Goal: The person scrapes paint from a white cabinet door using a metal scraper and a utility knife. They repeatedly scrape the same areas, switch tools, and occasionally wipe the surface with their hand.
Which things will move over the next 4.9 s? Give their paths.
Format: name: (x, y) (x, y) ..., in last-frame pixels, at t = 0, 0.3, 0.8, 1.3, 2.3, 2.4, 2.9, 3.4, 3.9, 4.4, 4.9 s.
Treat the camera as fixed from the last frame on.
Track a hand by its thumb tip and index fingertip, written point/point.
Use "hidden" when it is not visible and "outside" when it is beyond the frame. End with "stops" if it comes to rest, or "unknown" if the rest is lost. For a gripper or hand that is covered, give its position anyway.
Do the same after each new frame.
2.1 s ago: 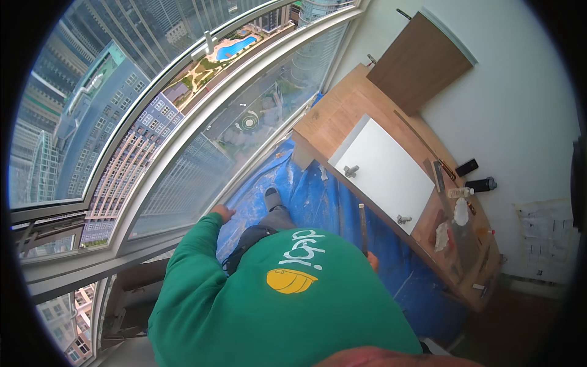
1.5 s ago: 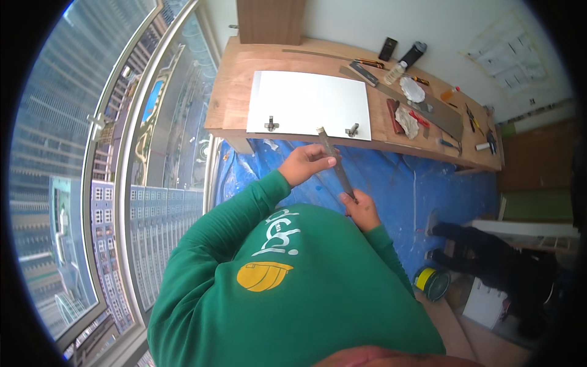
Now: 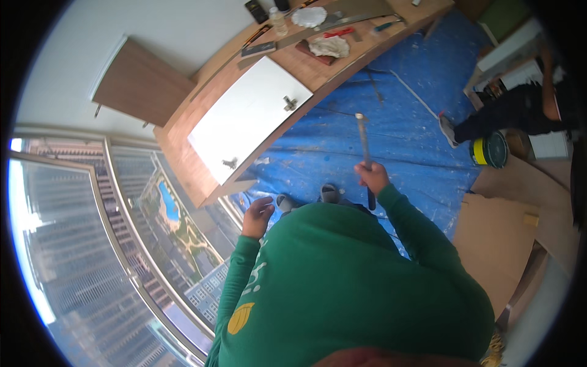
long flat metal scraper with black handle: (367, 161) (360, 175) (319, 181) (303, 156) (300, 133) (300, 138) (298, 144) (297, 139) (295, 130) (300, 142) (300, 136)
left hand: (272, 208)/(269, 199) (254, 212)/(257, 216) (219, 154)/(220, 157) (242, 122)/(235, 111) stops
right hand: (356, 166)/(355, 171) (350, 175)/(353, 183) (314, 181)/(317, 188) (298, 159)/(303, 159) (295, 133)/(301, 138) (294, 137)/(301, 143) (293, 142)/(299, 151) (292, 138)/(298, 146) (291, 129)/(297, 138) (295, 138)/(301, 148) (296, 134)/(302, 144)

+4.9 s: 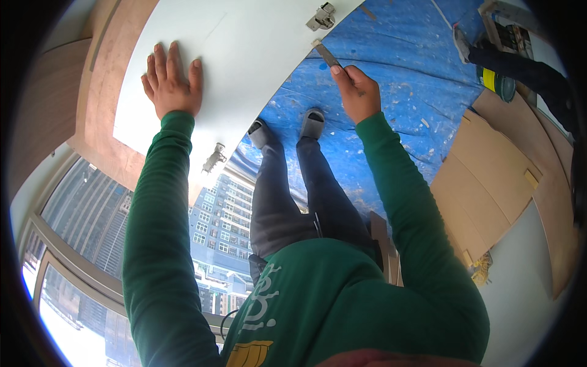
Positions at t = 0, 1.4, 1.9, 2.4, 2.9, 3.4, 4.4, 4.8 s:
long flat metal scraper with black handle: (339, 71) (337, 59) (335, 47) (344, 77) (328, 60) (321, 72) (325, 64) (323, 72)
right hand: (333, 69)/(341, 85) (327, 54)/(343, 69) (326, 49)/(338, 64) (337, 70)/(339, 52) (319, 69)/(321, 43) (315, 73)/(320, 49) (318, 69)/(322, 45) (318, 74)/(320, 51)

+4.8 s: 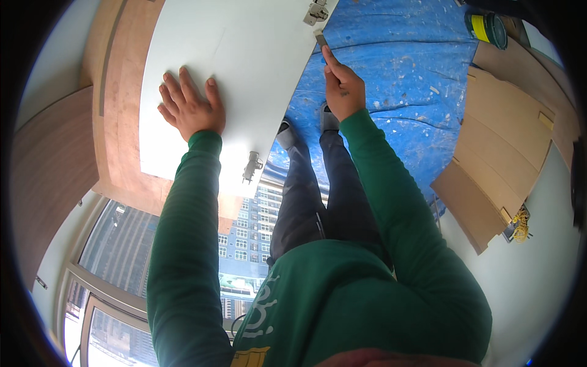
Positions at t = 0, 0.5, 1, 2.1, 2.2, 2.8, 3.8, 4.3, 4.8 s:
long flat metal scraper with black handle: (331, 64) (335, 58) (337, 63) (337, 48) (336, 51) (335, 45) (336, 46) (331, 56) (340, 80)
right hand: (326, 67)/(323, 45) (330, 65)/(328, 43) (333, 64)/(328, 42) (333, 59)/(328, 37) (332, 59)/(326, 37) (331, 52)/(326, 29) (332, 53)/(327, 32) (327, 61)/(322, 41) (324, 79)/(329, 47)

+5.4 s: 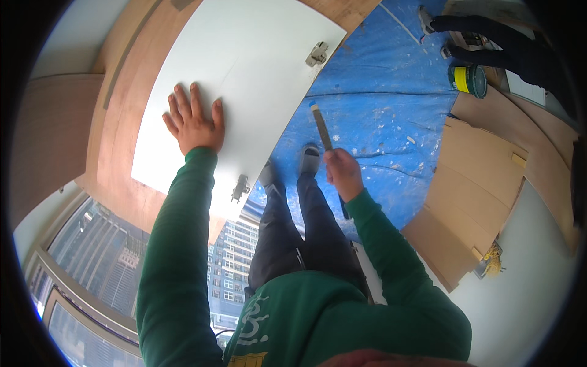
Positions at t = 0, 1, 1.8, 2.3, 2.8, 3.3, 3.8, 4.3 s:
long flat metal scraper with black handle: (329, 151) (319, 98) (313, 101) (308, 96) (307, 127) (305, 151) (297, 139) (298, 111)
right hand: (326, 151)/(326, 164) (317, 98)/(324, 116) (310, 102)/(320, 119) (307, 97)/(313, 117) (305, 133)/(315, 149) (302, 146)/(311, 161) (294, 142)/(304, 154) (296, 115)/(300, 133)

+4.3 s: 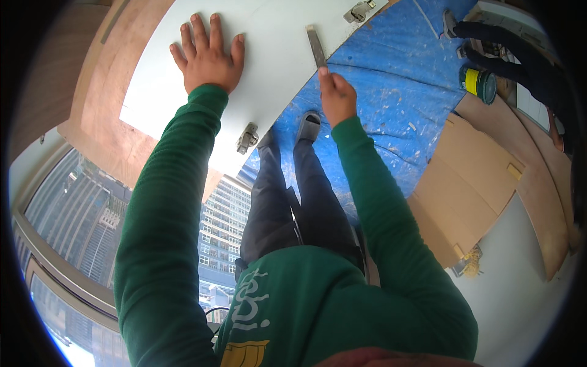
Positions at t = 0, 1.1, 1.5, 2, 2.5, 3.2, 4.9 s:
long flat metal scraper with black handle: (323, 68) (328, 99) (329, 97) (342, 54) (349, 48) (338, 54) (325, 80)
right hand: (322, 71)/(320, 92) (326, 101)/(327, 119) (327, 99)/(329, 117) (341, 57)/(338, 77) (346, 52)/(345, 74) (338, 61)/(336, 84) (322, 88)/(320, 109)

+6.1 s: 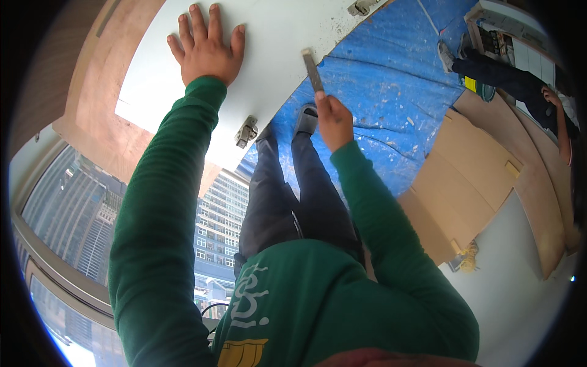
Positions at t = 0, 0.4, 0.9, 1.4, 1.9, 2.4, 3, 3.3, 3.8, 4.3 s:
long flat metal scraper with black handle: (319, 92) (325, 71) (330, 66) (314, 97) (366, 165) (374, 172) (369, 170) (375, 165) (375, 166) (380, 162)
right hand: (321, 89)/(321, 109) (323, 72)/(324, 92) (328, 72)/(325, 93) (322, 95)/(321, 114) (359, 162)/(360, 169) (368, 171)/(369, 177) (363, 168)/(363, 172) (371, 166)/(370, 170) (371, 167)/(371, 170) (372, 160)/(374, 160)

